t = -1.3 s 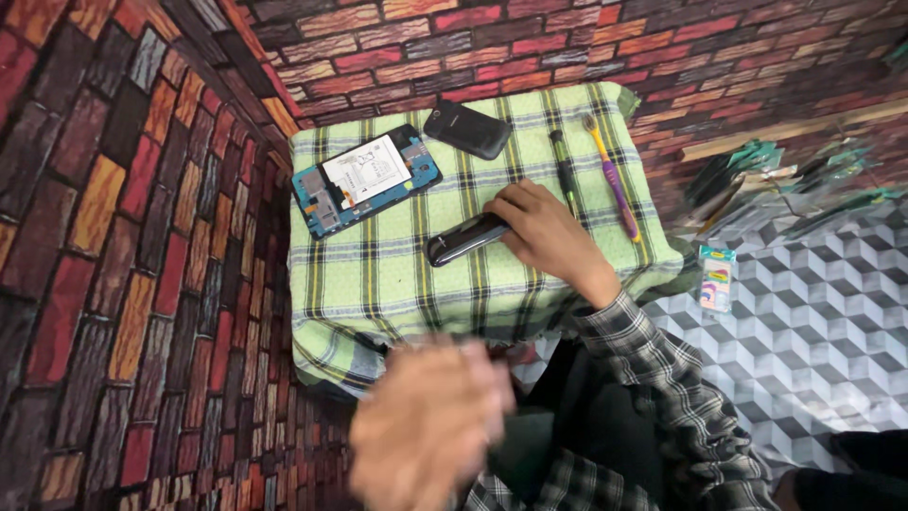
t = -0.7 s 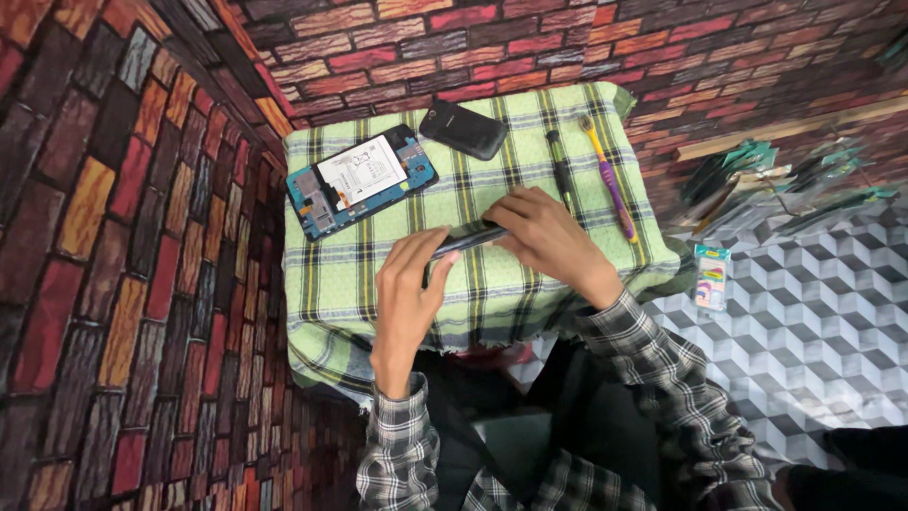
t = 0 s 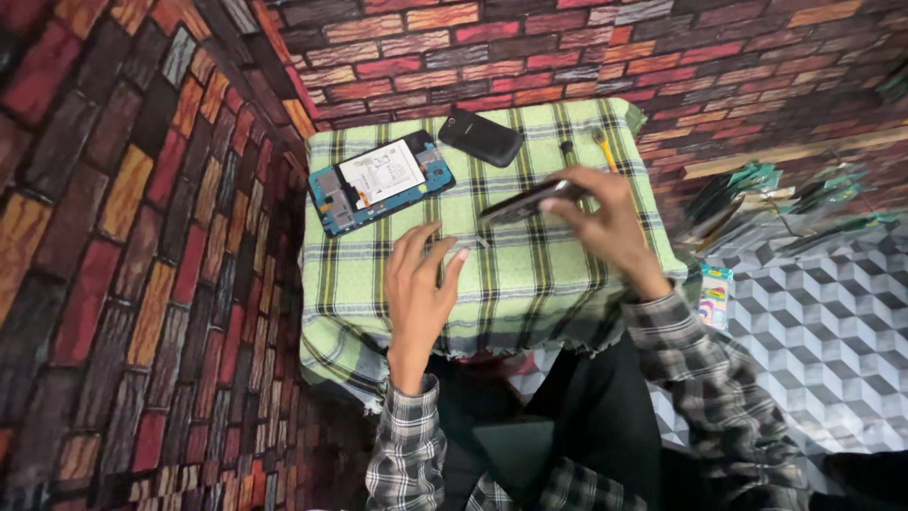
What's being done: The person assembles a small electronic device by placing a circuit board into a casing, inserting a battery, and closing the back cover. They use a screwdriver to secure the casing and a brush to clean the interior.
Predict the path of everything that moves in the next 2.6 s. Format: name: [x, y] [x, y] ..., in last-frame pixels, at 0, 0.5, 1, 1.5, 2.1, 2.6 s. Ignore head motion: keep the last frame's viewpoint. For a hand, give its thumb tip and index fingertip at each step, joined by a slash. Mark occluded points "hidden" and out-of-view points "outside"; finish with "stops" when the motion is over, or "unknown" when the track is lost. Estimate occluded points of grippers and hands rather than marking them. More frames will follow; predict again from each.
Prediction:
black keypad phone: [528, 200] [555, 125] [548, 132] [548, 137] [544, 136] [540, 134]
black phone with plain back cover: [481, 136] [481, 136] [481, 136] [481, 136] [478, 138] [487, 186]
left hand: [463, 254]/[450, 240] [468, 254]/[459, 239] [471, 255]/[462, 241] [471, 253]/[462, 239] [467, 254]/[457, 239] [471, 256]/[443, 212]
right hand: [542, 206]/[551, 184] [550, 91]/[554, 77] [527, 100]/[540, 81] [511, 110]/[506, 88] [469, 164]/[486, 120] [494, 218]/[500, 174]

